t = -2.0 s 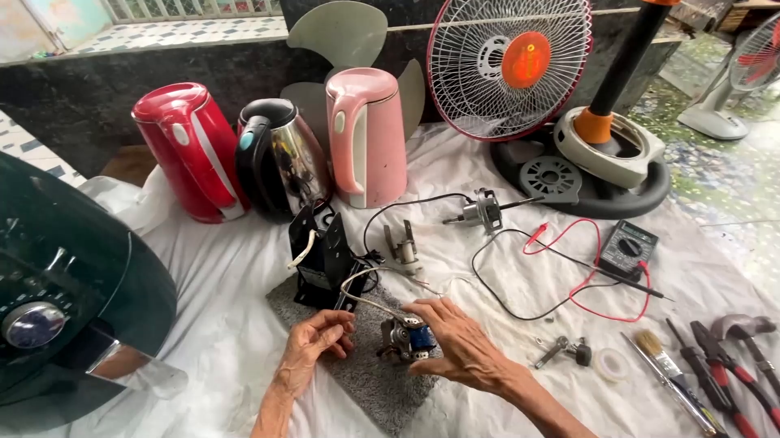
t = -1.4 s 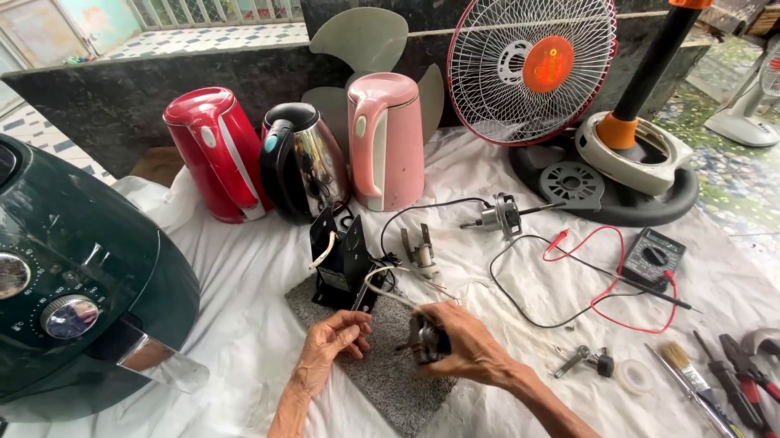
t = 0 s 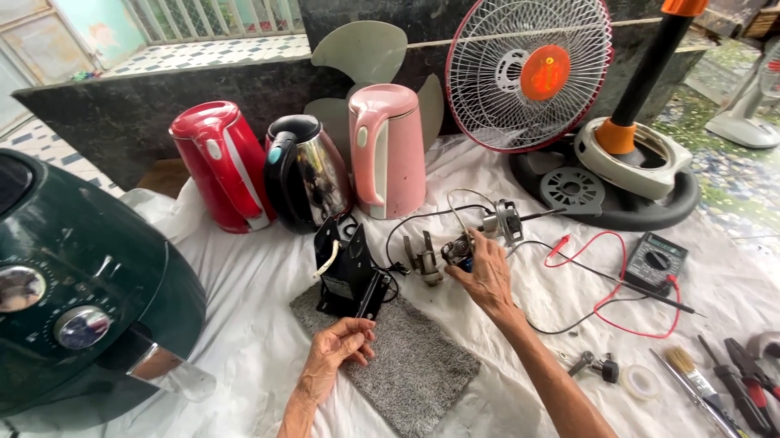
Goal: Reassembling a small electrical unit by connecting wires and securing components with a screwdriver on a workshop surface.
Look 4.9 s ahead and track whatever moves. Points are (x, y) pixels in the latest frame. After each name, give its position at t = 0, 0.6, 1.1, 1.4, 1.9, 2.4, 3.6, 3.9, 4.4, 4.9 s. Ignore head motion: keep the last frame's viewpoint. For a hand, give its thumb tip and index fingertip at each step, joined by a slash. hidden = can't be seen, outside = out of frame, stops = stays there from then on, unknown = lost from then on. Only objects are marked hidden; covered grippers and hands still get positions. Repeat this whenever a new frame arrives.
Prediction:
black electrical unit with metal brackets: (349, 274) (349, 274) (353, 280) (387, 330) (409, 348) (416, 342) stops
black power cord: (391, 268) (391, 268) (391, 268) (391, 268) (391, 268) (343, 265) (304, 255) (326, 289) (320, 291) (326, 294)
left hand: (365, 337)/(374, 326) (307, 317)/(318, 311) (305, 322)/(309, 304) (311, 319)/(316, 307) (325, 318)/(332, 313) (327, 322)/(337, 313) (335, 320)/(345, 310) (330, 326)/(341, 307) (328, 321)/(290, 293) (325, 318)/(318, 296)
right hand: (443, 266)/(470, 227) (373, 293)/(387, 255) (348, 298)/(367, 244) (393, 352)/(387, 285) (436, 345)/(404, 302) (358, 299)/(372, 274) (314, 239)/(316, 235) (325, 261)/(305, 253) (372, 283)/(364, 283) (349, 281)/(342, 280)

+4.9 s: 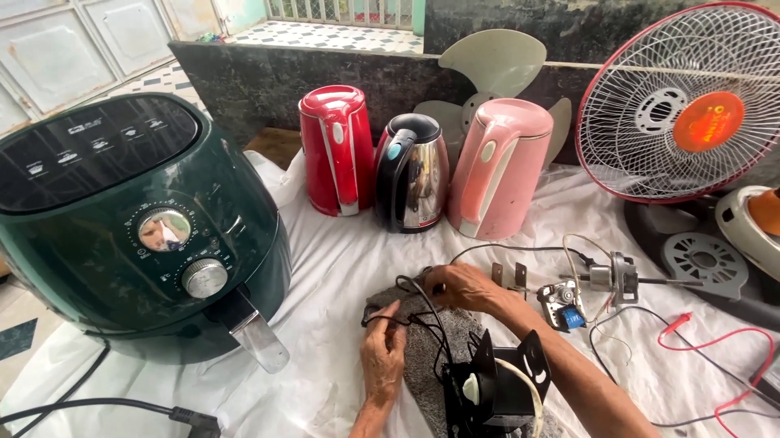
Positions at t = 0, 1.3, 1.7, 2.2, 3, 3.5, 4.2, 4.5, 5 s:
black power cord: (417, 311) (422, 302) (421, 306) (427, 299) (420, 296) (415, 302) (412, 309) (426, 321) (422, 317)
left hand: (398, 329)/(395, 305) (404, 329)/(409, 324) (404, 329)/(411, 324) (403, 330)/(409, 321) (405, 322)/(413, 329) (410, 324)/(415, 325) (408, 327)/(400, 309) (396, 328)/(398, 313) (409, 332)/(415, 320)
right hand: (431, 299)/(424, 295) (449, 290)/(453, 277) (450, 281)/(447, 274) (440, 283)/(421, 268) (492, 239)/(472, 230) (447, 231)/(456, 238) (511, 316)/(497, 295) outside/(571, 419) outside

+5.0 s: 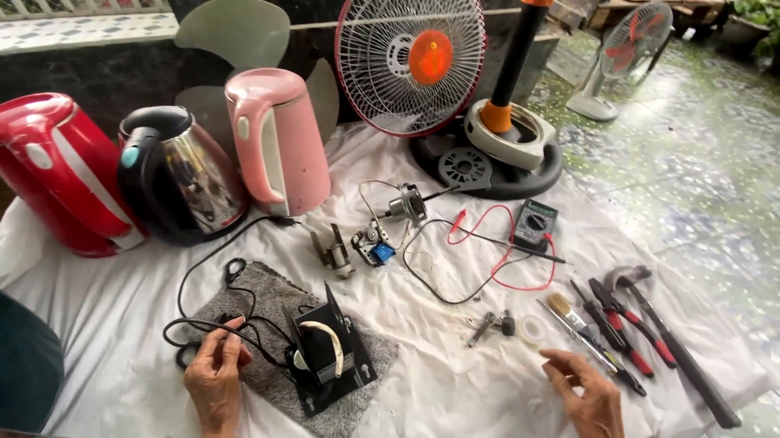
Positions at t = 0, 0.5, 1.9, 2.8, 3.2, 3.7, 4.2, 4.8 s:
black electrical unit with metal brackets: (325, 353) (325, 353) (328, 351) (323, 332) (286, 334) (283, 323) (265, 326) (268, 329)
black power cord: (219, 316) (217, 321) (191, 334) stops
slim metal screwdriver: (573, 336) (573, 336) (573, 336) (573, 336) (573, 336) (573, 336) (577, 327) (474, 329)
left hand: (233, 335)/(238, 319) (241, 336)/(247, 322) (298, 366)/(299, 322) (284, 380)/(287, 307) (308, 365)/(286, 318) (277, 360)/(271, 343) (252, 355)/(253, 342) (250, 345)/(277, 326)
right hand: (550, 368)/(545, 351) (505, 375)/(499, 365) (457, 386)/(450, 378) (322, 362)/(321, 282) (284, 361)/(299, 283) (512, 297)/(508, 295) (582, 346)/(589, 334) (470, 343)/(457, 331)

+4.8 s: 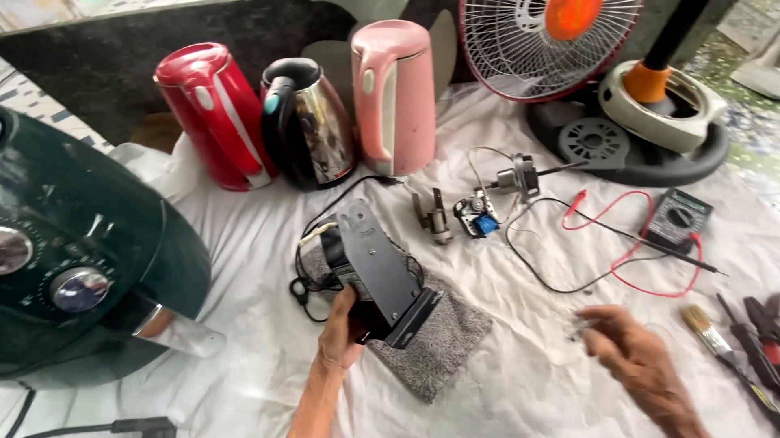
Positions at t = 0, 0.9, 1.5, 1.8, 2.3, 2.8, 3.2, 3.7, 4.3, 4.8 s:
black electrical unit with metal brackets: (369, 276) (384, 278) (386, 276) (383, 273) (385, 278) (386, 278) (388, 278) (397, 286) stops
slim metal screwdriver: (590, 324) (454, 312) (483, 310) (486, 309) (480, 320) (458, 322) (455, 321) (437, 335) (438, 333) (425, 326)
left hand: (354, 287)/(376, 275) (354, 291)/(364, 287) (355, 291)/(368, 284) (356, 286)/(376, 283) (355, 288)/(364, 280) (355, 286)/(371, 282) (356, 287)/(358, 304) (362, 293)/(364, 283) (367, 295)/(386, 282) (367, 292)/(382, 288)
right hand: (572, 338)/(559, 322) (479, 328)/(474, 312) (507, 324)/(499, 307) (516, 323)/(508, 308) (484, 328)/(481, 312) (477, 329)/(473, 316) (478, 330)/(472, 314) (468, 328)/(455, 322) (477, 339)/(462, 324) (503, 329)/(463, 314)

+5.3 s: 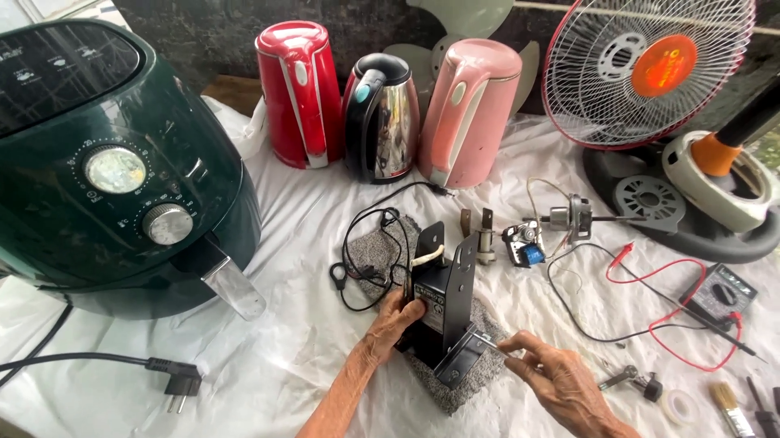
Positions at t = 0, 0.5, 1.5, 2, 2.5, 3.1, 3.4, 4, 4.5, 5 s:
black electrical unit with metal brackets: (445, 301) (433, 289) (433, 296) (435, 294) (435, 296) (430, 292) (430, 291) (431, 290) (436, 294) (441, 300)
slim metal screwdriver: (507, 354) (519, 335) (495, 310) (493, 304) (503, 332) (488, 361) (487, 361) (487, 360) (489, 367) (490, 373)
left hand: (420, 305)/(414, 313) (406, 290)/(423, 287) (406, 291)/(419, 289) (405, 291)/(414, 282) (407, 292)/(419, 285) (403, 289)/(414, 281) (403, 289)/(414, 280) (403, 288)/(414, 280) (409, 294)/(413, 295) (416, 300)/(422, 293)
right hand: (505, 366)/(498, 357) (514, 351)/(506, 323) (491, 321)/(483, 293) (492, 321)/(482, 292) (499, 355)/(487, 330) (490, 374)/(479, 351) (492, 376)/(479, 351) (493, 374)/(482, 352) (492, 384)/(484, 365) (494, 388)/(482, 368)

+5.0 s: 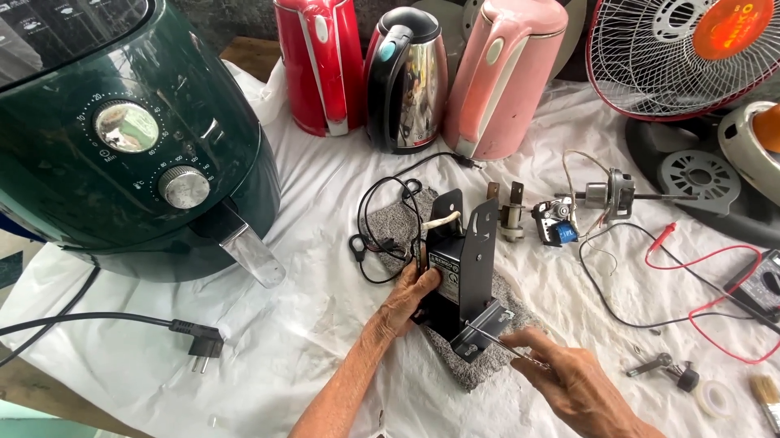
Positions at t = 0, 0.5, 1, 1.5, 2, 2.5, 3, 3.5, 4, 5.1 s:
black electrical unit with metal brackets: (463, 274) (472, 281) (475, 299) (474, 287) (477, 281) (495, 278) (495, 279) (498, 274) (498, 290) (471, 289)
slim metal screwdriver: (513, 350) (512, 362) (529, 361) (551, 302) hidden hidden hidden hidden hidden (538, 292)
left hand: (438, 272)/(443, 265) (448, 279)/(458, 257) (477, 318)/(481, 255) (498, 320)/(472, 253) (496, 321)/(470, 255) (495, 326)/(470, 258) (494, 327)/(472, 259) (495, 333)/(474, 266) (115, 282)/outside (498, 348)/(475, 263)
right hand: (517, 366)/(504, 345) (513, 363)/(502, 363) (537, 376)/(524, 356) (554, 318)/(551, 290) (535, 305)/(532, 284) (535, 311)/(534, 286) (533, 303)/(533, 283) (534, 294)/(536, 279) (537, 293)/(536, 279) (538, 306)/(538, 288)

